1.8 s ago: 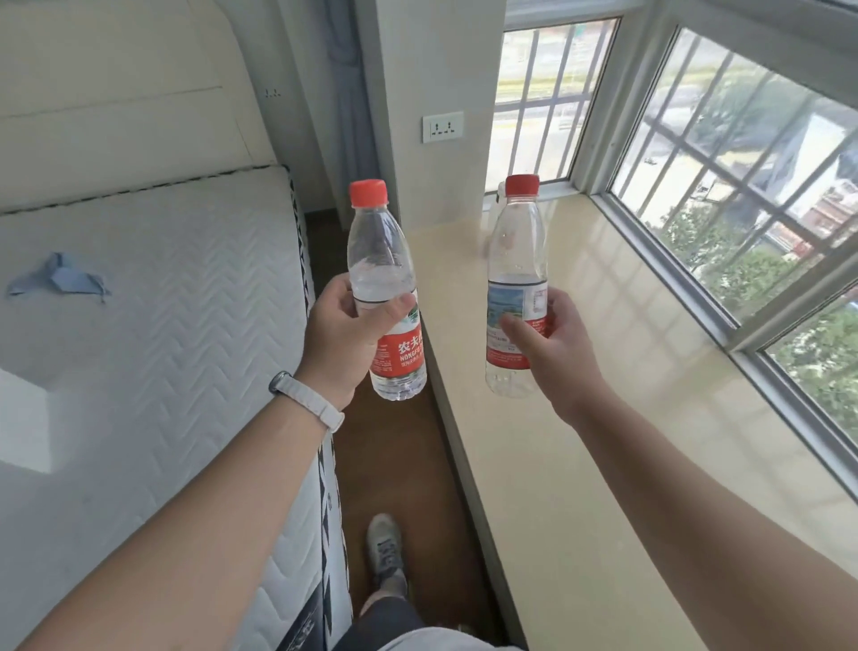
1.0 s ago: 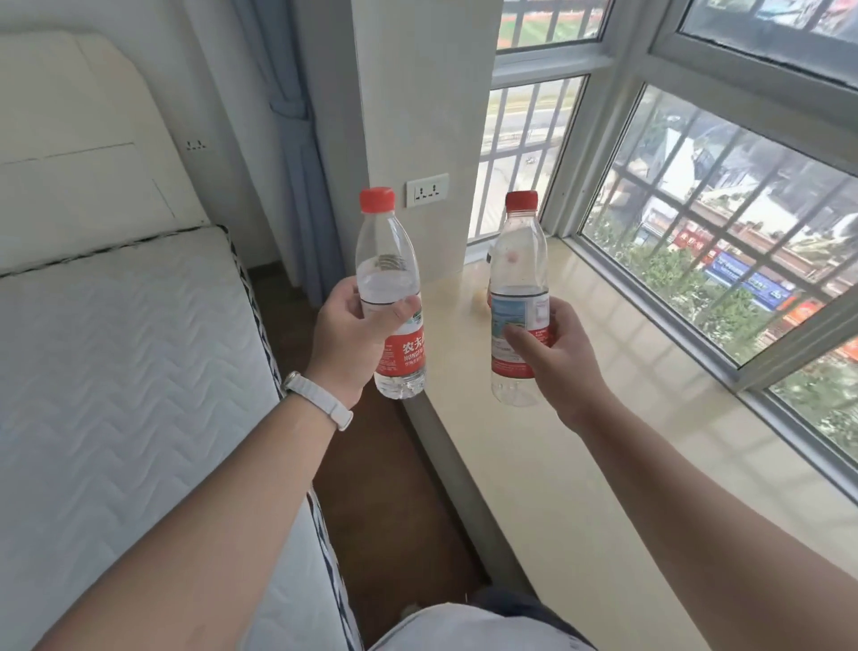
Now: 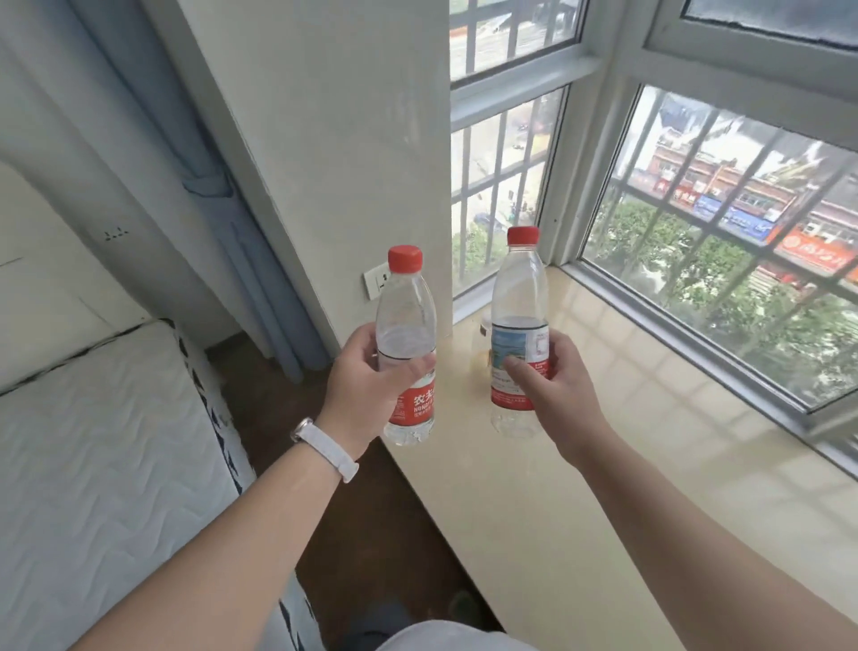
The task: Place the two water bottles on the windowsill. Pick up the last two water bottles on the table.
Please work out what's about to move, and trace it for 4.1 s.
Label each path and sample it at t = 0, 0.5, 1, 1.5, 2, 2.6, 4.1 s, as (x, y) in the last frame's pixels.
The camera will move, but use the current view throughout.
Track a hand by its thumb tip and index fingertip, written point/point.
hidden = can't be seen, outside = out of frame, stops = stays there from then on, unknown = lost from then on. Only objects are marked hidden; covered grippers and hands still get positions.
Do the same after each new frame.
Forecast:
red-capped water bottle with red label: (406, 346) (503, 270) (519, 293) (544, 358) (549, 372) (545, 372) (538, 360)
red-capped water bottle with blue and red label: (520, 333) (590, 284) (566, 314) (573, 372) (569, 386) (561, 388) (562, 378)
left hand: (432, 360)/(406, 333) (514, 327)/(506, 303) (530, 361)/(529, 339) (543, 405)/(539, 380) (548, 411)/(544, 384) (548, 414)/(542, 391) (518, 408)/(515, 384)
right hand: (506, 364)/(520, 337) (573, 363)/(603, 340) (559, 399)/(592, 386) (558, 425)/(587, 419) (554, 419)/(581, 422) (546, 426)/(572, 420) (546, 420)/(585, 418)

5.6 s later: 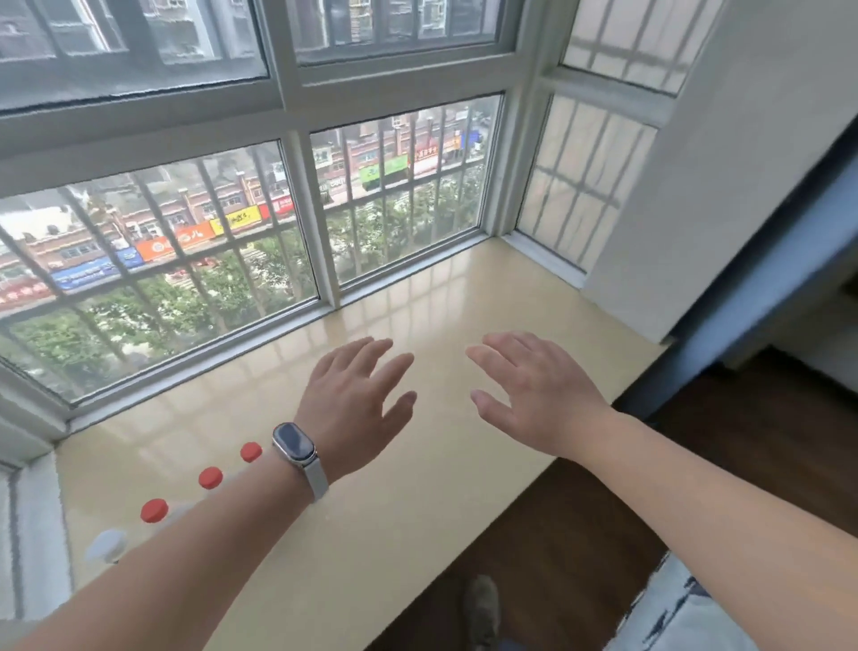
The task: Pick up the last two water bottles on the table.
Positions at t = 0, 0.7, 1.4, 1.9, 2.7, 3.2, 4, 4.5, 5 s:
left hand: (407, 396)/(400, 367) (709, 326)/(698, 306) outside outside outside outside outside outside outside
right hand: (479, 394)/(481, 363) (791, 357)/(791, 342) outside outside outside outside outside outside outside

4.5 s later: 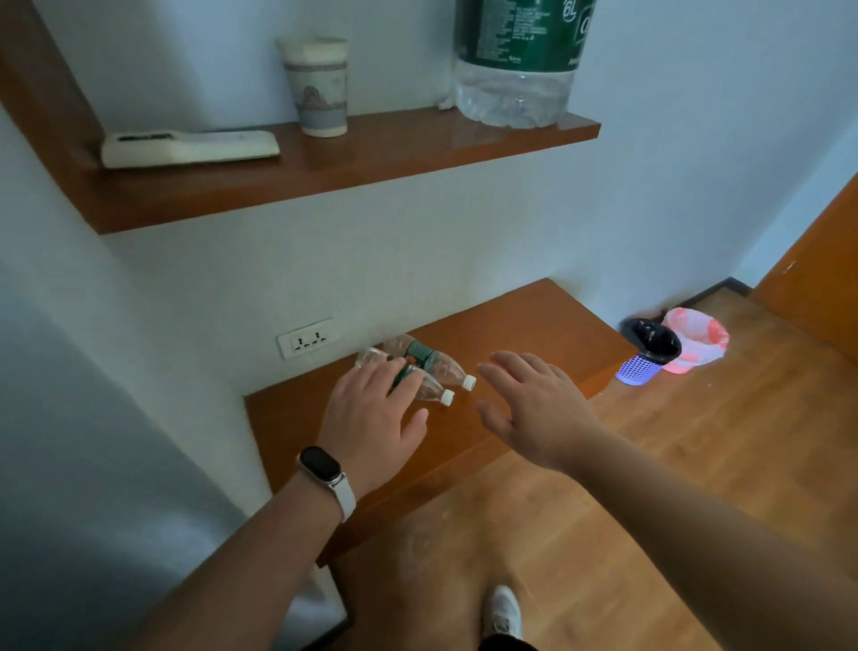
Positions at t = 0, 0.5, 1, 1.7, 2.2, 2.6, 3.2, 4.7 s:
white-capped water bottle with green label: (413, 380) (413, 380) (413, 380) (404, 376) (400, 385) (399, 394) (400, 370) (414, 307)
white-capped water bottle with green label: (430, 360) (430, 360) (430, 360) (428, 359) (451, 362) (475, 355) (482, 336) (447, 291)
left hand: (418, 414)/(409, 380) (417, 349)/(406, 336) (424, 346)/(409, 343) (398, 380)/(407, 351) (399, 388)/(402, 362) (404, 399)/(392, 376) (422, 376)/(404, 366) (440, 301)/(412, 296)
right hand: (476, 400)/(475, 368) (466, 319)/(455, 304) (459, 320)/(443, 311) (440, 346)/(421, 354) (461, 351)/(442, 351) (490, 356)/(465, 338) (488, 345)/(485, 323) (456, 295)/(446, 285)

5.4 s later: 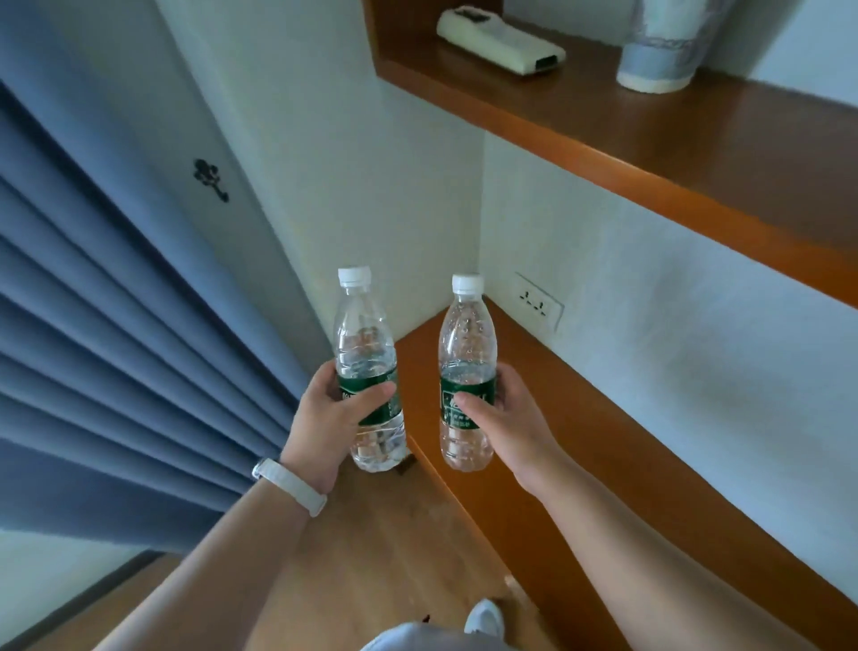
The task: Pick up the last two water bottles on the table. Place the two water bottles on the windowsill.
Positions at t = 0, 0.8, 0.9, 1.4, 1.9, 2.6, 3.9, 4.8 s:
white-capped water bottle with green label: (369, 373) outside outside outside outside outside outside outside
white-capped water bottle with green label: (468, 376) outside outside outside outside outside outside outside
left hand: (391, 387)/(370, 362) outside outside outside outside outside outside outside
right hand: (448, 398)/(464, 370) outside outside outside outside outside outside outside

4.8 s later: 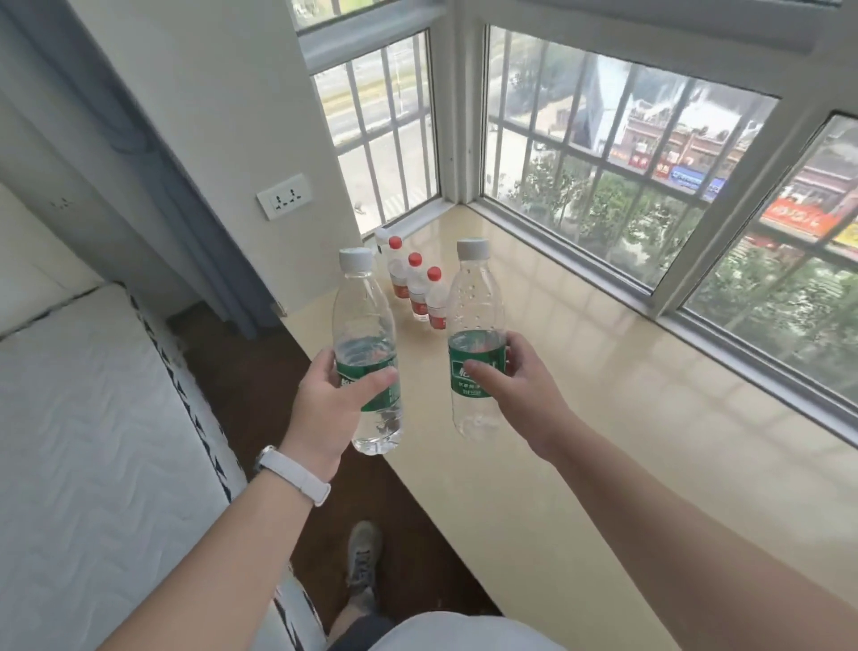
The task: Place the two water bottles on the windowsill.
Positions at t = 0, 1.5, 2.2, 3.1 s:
white-capped water bottle with green label: (367, 353) (430, 265) (457, 284) (468, 320)
white-capped water bottle with green label: (476, 342) (504, 315) (505, 319) (498, 338)
left hand: (393, 373)/(374, 347) (436, 285)/(436, 261) (458, 305)/(458, 286) (470, 336)/(465, 317)
right hand: (465, 368)/(474, 342) (484, 323)/(502, 317) (481, 330)/(502, 326) (476, 345)/(496, 343)

